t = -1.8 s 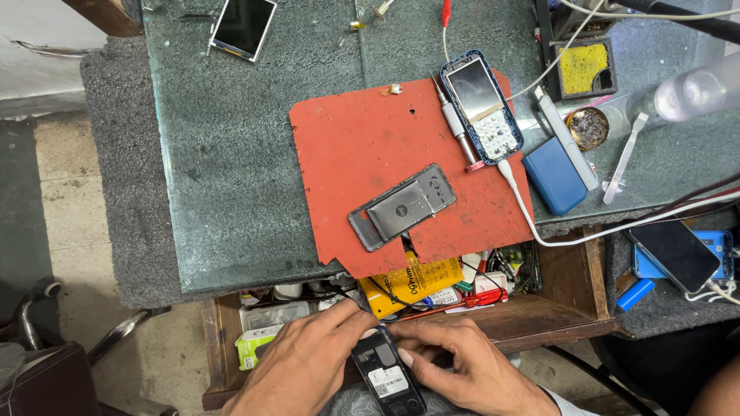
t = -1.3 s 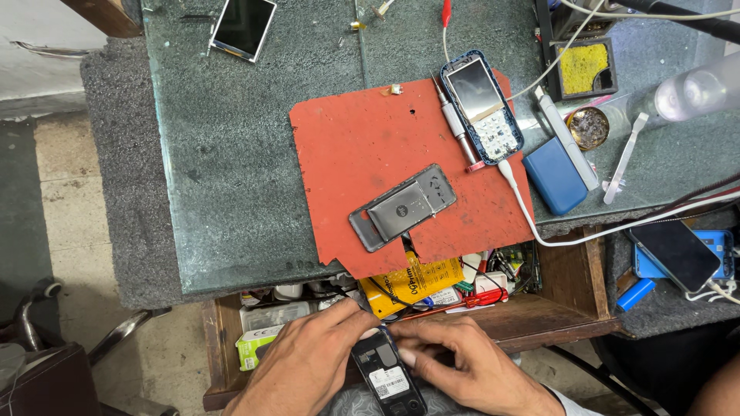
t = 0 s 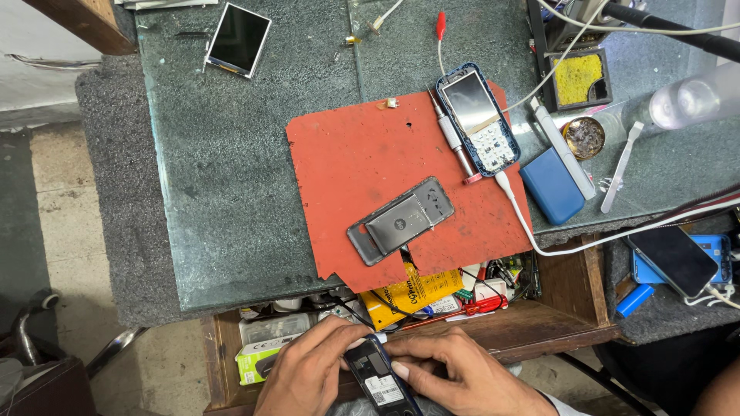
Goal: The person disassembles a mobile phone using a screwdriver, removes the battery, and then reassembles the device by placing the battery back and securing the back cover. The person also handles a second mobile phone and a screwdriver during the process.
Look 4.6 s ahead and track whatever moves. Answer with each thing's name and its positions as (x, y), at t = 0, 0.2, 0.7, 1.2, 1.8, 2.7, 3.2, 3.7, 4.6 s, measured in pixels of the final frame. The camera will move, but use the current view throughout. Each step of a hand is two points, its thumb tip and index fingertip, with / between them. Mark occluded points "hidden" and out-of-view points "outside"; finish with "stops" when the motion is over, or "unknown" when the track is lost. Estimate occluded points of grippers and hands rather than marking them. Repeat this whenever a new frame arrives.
black and navy keypad phone: (380, 380) (380, 380) (380, 377) (379, 378) (382, 381) (382, 382) (385, 384) (386, 384) (371, 341)
left hand: (333, 355)/(366, 329) (334, 357)/(365, 330) (339, 356)/(363, 327) (341, 360)/(363, 330) (343, 363)/(359, 330) (346, 363)/(362, 330) (344, 369)/(363, 331) (344, 367)/(364, 332) (353, 331)/(335, 284)
right hand: (401, 373)/(388, 351) (398, 373)/(386, 351) (410, 378)/(385, 345) (408, 378)/(387, 345) (405, 371)/(389, 347) (406, 373)/(393, 353) (401, 369)/(391, 349) (402, 366)/(389, 345) (386, 366)/(380, 319)

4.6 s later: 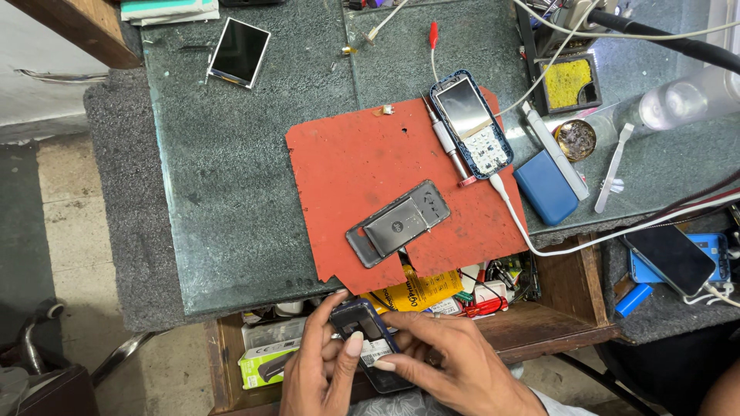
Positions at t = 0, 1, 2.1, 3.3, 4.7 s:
black and navy keypad phone: (372, 344) (348, 319) (338, 283) (333, 130) (378, 149)
left hand: (354, 335)/(337, 289) (342, 308)/(286, 244) (322, 277)/(288, 205) (351, 130)/(307, 68) (379, 181)/(372, 94)
right hand: (387, 368)/(382, 323) (385, 382)/(375, 312) (386, 331)/(379, 277) (382, 193)/(366, 149) (421, 178)/(401, 127)

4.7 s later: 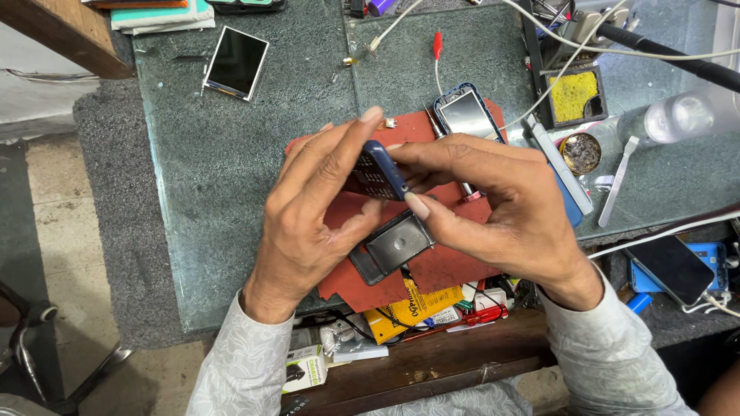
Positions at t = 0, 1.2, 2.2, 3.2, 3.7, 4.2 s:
black and navy keypad phone: (377, 173) (402, 192) (407, 190) (431, 330) (426, 396) (423, 391)
left hand: (377, 202)/(371, 119) (387, 212)/(403, 151) (396, 215)/(413, 153) (421, 347)/(413, 290) (398, 367)/(407, 339) (396, 368)/(404, 336)
right hand: (422, 204)/(402, 151) (435, 225)/(412, 169) (430, 199)/(422, 170) (457, 349)/(440, 303) (439, 377)/(422, 358) (431, 358)/(416, 353)

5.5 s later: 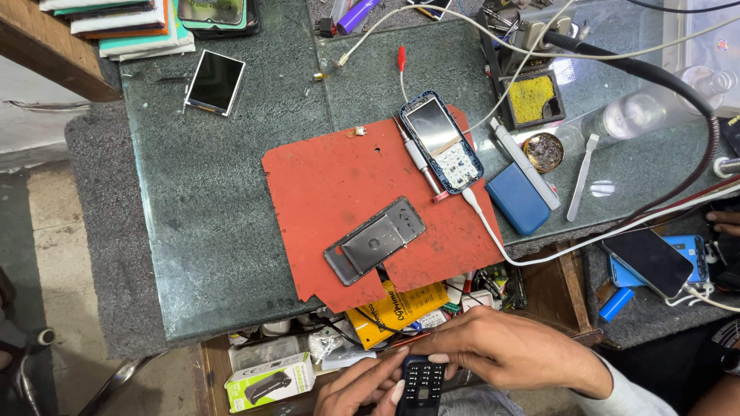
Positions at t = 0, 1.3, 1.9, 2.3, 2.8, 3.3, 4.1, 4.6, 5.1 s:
black and navy keypad phone: (421, 391) hidden hidden (431, 400) (302, 274) (331, 201) (323, 204) (322, 204) (315, 195)
grey utility knife: (525, 164) (525, 164) (525, 164) (514, 149) (542, 165) (413, 159) hidden hidden hidden
left hand: (398, 385)/(402, 346) outside/(435, 414) outside (422, 380)/(423, 389) (337, 273)/(296, 231) (357, 233)/(337, 164) (339, 235)/(322, 179) (335, 230)/(318, 178) (332, 221)/(315, 169)
right hand: (450, 361)/(410, 350) (437, 393)/(433, 387) (545, 209)/(547, 193) (505, 149)/(522, 135) (524, 156)/(543, 150) (423, 170)/(402, 138) (388, 180)/(358, 162) (394, 180)/(359, 160) (395, 179)/(357, 158)

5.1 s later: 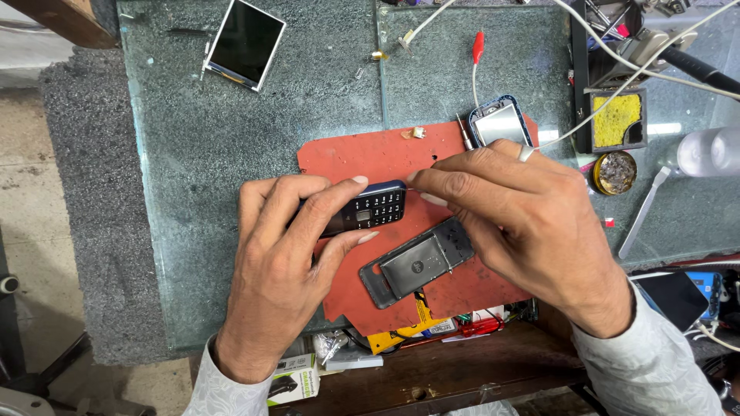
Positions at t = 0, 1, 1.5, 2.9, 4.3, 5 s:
left hand: (369, 242)/(360, 181) (363, 238)/(349, 214) (384, 247)/(344, 182) (372, 245)/(344, 178) stops
right hand: (459, 205)/(420, 178) (458, 206)/(432, 175) (455, 208)/(433, 177) (428, 207)/(394, 171) (417, 215)/(403, 188) (421, 187)/(397, 168)

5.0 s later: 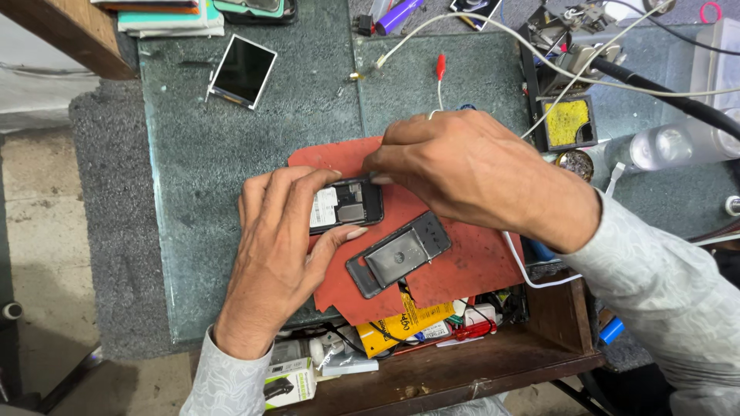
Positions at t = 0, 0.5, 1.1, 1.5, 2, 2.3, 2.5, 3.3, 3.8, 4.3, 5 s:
grey utility knife: hidden hidden hidden (376, 173) (375, 172) (375, 174) (375, 174) hidden hidden (372, 171) (402, 194)
left hand: (359, 233)/(333, 175) (359, 234)/(331, 174) (357, 233)/(332, 173) (356, 233)/(332, 174) (357, 231)/(333, 174) (356, 231)/(332, 174) (357, 232)/(330, 174) (357, 232)/(330, 173) (358, 233)/(331, 175) (359, 234)/(332, 174) (357, 228)/(322, 154)
right hand: (396, 179)/(376, 164) (419, 188)/(382, 163) (410, 203)/(388, 167) (413, 178)/(391, 164) (416, 184)/(389, 168) (414, 182)/(385, 165) (412, 184)/(385, 165) (411, 197)/(381, 165) (409, 193)/(377, 166) (388, 170)/(377, 165) (419, 208)/(400, 183)

